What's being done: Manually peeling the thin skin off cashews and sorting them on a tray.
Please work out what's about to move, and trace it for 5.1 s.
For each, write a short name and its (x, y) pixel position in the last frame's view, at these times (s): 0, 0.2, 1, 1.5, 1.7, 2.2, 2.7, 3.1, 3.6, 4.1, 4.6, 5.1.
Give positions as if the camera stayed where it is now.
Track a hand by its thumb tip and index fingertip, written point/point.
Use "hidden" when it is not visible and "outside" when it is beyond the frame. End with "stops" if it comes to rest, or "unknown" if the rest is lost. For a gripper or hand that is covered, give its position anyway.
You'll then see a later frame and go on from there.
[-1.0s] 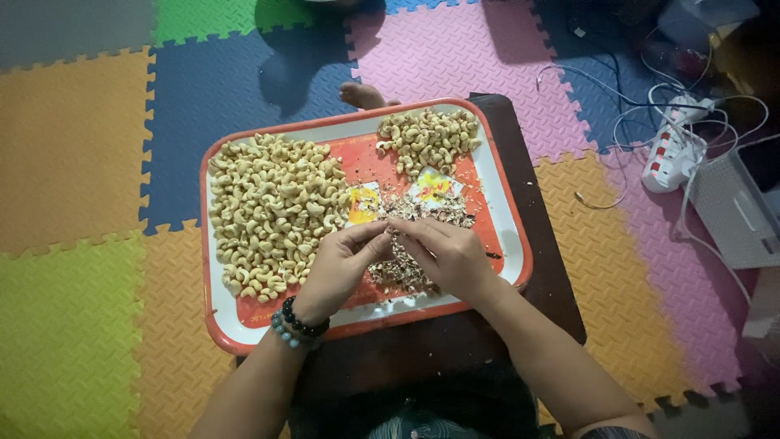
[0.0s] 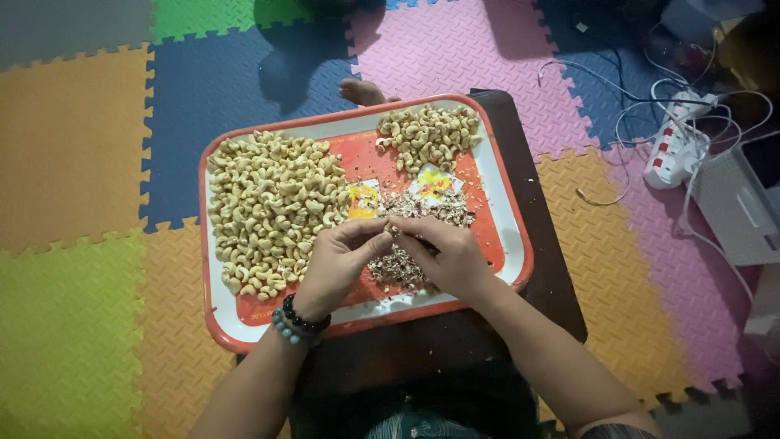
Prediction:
left hand: (389, 237)/(391, 223) (388, 237)/(388, 226) (373, 222)/(381, 213) (377, 228)/(385, 208) (383, 232)/(386, 207) (388, 237)/(391, 213) (383, 235)/(388, 215) (382, 232)/(390, 216) (378, 227)/(383, 205) (382, 230)/(387, 211) stops

